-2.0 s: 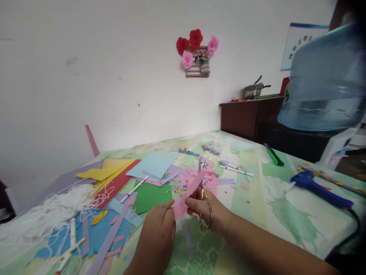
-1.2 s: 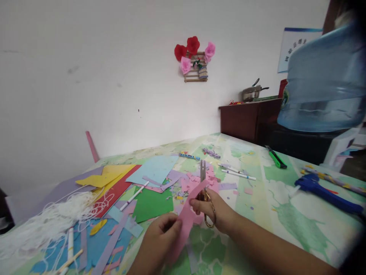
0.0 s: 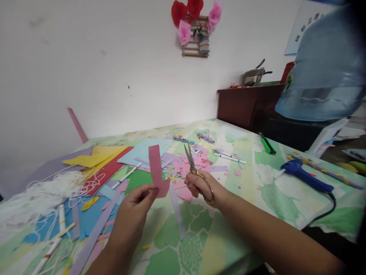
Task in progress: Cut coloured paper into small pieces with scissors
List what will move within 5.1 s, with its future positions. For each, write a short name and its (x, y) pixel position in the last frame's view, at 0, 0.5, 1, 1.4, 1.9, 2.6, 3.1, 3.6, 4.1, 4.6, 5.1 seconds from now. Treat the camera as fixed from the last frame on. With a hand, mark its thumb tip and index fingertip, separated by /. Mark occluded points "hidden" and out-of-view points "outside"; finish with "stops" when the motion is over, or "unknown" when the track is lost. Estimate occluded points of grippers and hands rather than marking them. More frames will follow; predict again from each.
gold-handled scissors: (196, 173) (183, 196) (177, 196) (177, 196) (182, 199) (182, 198) (183, 196) (184, 194) (186, 187) (172, 205) (170, 204)
pink paper piece: (157, 173) (159, 186) (147, 177) (149, 178) (149, 199) (155, 192) (155, 193) (155, 192) (146, 186) (135, 184) (142, 181)
left hand: (158, 188)/(156, 188) (151, 186)/(146, 178) (149, 187)/(141, 177) (151, 189)/(145, 180) (150, 189)/(152, 187) (152, 188)/(155, 188) (151, 188)/(154, 186) (152, 189)/(154, 187) (146, 184)/(146, 181) (132, 181)/(131, 181) (142, 183)/(139, 186)
right hand: (188, 174)/(188, 184) (174, 206)/(183, 205) (169, 210)/(183, 204) (169, 210)/(182, 204) (173, 210)/(187, 207) (177, 209)/(192, 208) (178, 207)/(192, 205) (179, 207)/(193, 202) (180, 198)/(186, 196) (165, 226)/(180, 216) (160, 220)/(176, 215)

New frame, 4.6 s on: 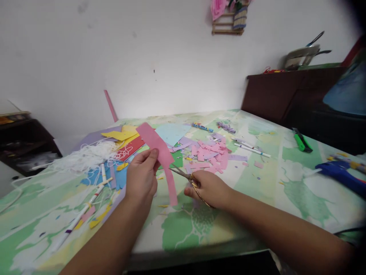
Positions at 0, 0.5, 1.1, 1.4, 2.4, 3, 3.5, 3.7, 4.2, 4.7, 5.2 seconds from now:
gold-handled scissors: (190, 179) (188, 177) (191, 173) (192, 174) (190, 175) (190, 172) (189, 177) (190, 178) (190, 178) (207, 162) (203, 163)
pink paper piece: (161, 153) (167, 152) (172, 149) (176, 152) (170, 149) (174, 150) (168, 150) (172, 150) (167, 153) (188, 165) (190, 168)
left hand: (159, 150)/(157, 150) (167, 153)/(164, 155) (173, 155)/(171, 150) (178, 159)/(174, 159) (176, 160)/(175, 161) (181, 166)/(181, 165) (174, 159)/(177, 164) (176, 161)/(179, 167) (174, 162)/(174, 172) (187, 169)/(189, 182) (189, 165)/(191, 168)
right hand: (183, 193)/(196, 190) (179, 186)/(191, 188) (181, 180)/(193, 185) (182, 180)/(194, 185) (181, 184)/(194, 188) (182, 183)/(193, 189) (181, 185)/(191, 190) (181, 183)/(189, 188) (181, 186)/(184, 189) (190, 172)/(193, 166) (191, 176)/(194, 175)

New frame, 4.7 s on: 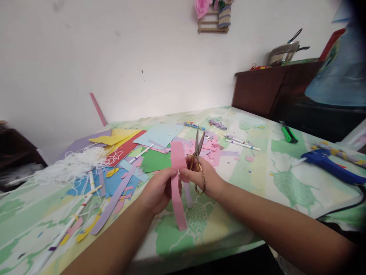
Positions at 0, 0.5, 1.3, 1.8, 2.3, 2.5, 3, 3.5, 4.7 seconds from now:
pink paper piece: (178, 164) (180, 167) (181, 164) (179, 164) (181, 164) (183, 165) (182, 165) (163, 158) (167, 162)
left hand: (178, 169)/(179, 181) (179, 164)/(182, 167) (182, 168)/(183, 169) (181, 167)/(183, 168) (184, 168)/(187, 164) (183, 167)/(187, 165) (181, 165)/(181, 170) (160, 156)/(162, 158) (163, 160)/(166, 159)
right hand: (181, 171)/(183, 165) (182, 175)/(185, 174) (186, 168)/(189, 168) (185, 166)/(185, 169) (184, 170)/(185, 169) (185, 168)/(187, 169) (188, 165)/(195, 169) (194, 168)/(199, 166) (202, 164)/(201, 162)

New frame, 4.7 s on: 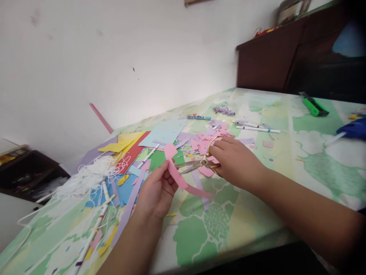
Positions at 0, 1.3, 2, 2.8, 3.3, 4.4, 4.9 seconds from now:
gold-handled scissors: (203, 162) (202, 161) (204, 163) (205, 165) (204, 167) (208, 169) (211, 171)
pink paper piece: (173, 165) (174, 164) (184, 171) (185, 177) (185, 178) (181, 166) (182, 166)
left hand: (169, 163)/(172, 161) (171, 164)/(175, 163) (182, 169)/(186, 173) (181, 170)/(184, 174) (180, 172)/(184, 179) (180, 166)/(184, 176) (181, 167)/(185, 177)
right hand: (213, 161)/(212, 159) (209, 165)/(212, 161) (207, 170)/(213, 162) (207, 172)/(213, 161) (210, 169)/(214, 162) (211, 171)/(211, 166) (213, 170)/(216, 171)

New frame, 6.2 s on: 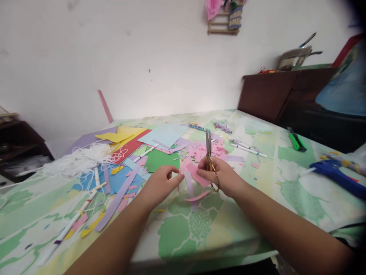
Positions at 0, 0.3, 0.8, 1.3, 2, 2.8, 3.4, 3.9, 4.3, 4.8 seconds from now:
gold-handled scissors: (210, 160) (210, 161) (202, 166) (202, 173) (204, 164) (212, 154) (208, 168) (212, 168) (198, 176) (196, 176)
pink paper piece: (197, 174) (194, 178) (182, 172) (175, 172) (167, 168) (184, 177) (181, 171) (180, 175) (173, 176) (175, 169)
narrow pink paper offcut: (196, 197) (194, 200) (192, 206) stops
left hand: (184, 173)/(182, 174) (184, 171)/(187, 167) (182, 167)/(184, 171) (176, 164)/(179, 169) (170, 160)/(168, 163) (186, 172)/(188, 172) (187, 171)/(186, 175) (184, 169)/(182, 172) (178, 165)/(180, 167) (179, 171)/(183, 174)
right hand: (198, 170)/(202, 167) (193, 174)/(202, 171) (190, 175)/(198, 177) (207, 172)/(211, 178) (208, 169)/(213, 172) (212, 151)/(201, 153) (203, 172)/(197, 171) (204, 185)/(210, 176) (193, 190)/(204, 183) (190, 193)/(203, 187)

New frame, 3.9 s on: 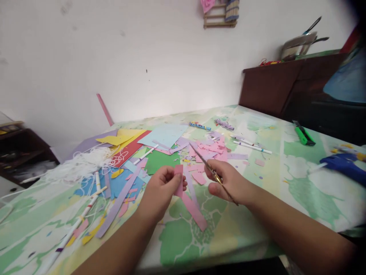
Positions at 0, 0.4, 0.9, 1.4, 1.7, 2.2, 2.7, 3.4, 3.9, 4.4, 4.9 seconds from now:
gold-handled scissors: (213, 173) (199, 180) (197, 181) stops
pink paper piece: (179, 180) (172, 182) (174, 175) (174, 178) (172, 188) (174, 193) (176, 181) (176, 182) (178, 173) stops
left hand: (183, 174)/(182, 177) (176, 170)/(180, 172) (178, 176)/(182, 179) (181, 175)/(183, 184) (179, 174)/(181, 186) (181, 176)/(184, 187) (180, 175)/(184, 182) (180, 175)/(183, 183) (181, 176)/(182, 187) (181, 178)/(182, 189) (178, 177)/(181, 185)
right hand: (204, 192)/(211, 181) (194, 196)/(206, 187) (192, 198)/(205, 191) (191, 196)/(204, 193) (190, 197)/(206, 193) (190, 195)/(206, 193) (192, 199)/(206, 191) (193, 199)/(207, 191) (191, 197)/(204, 192) (190, 200)/(205, 193) (192, 202)/(206, 194)

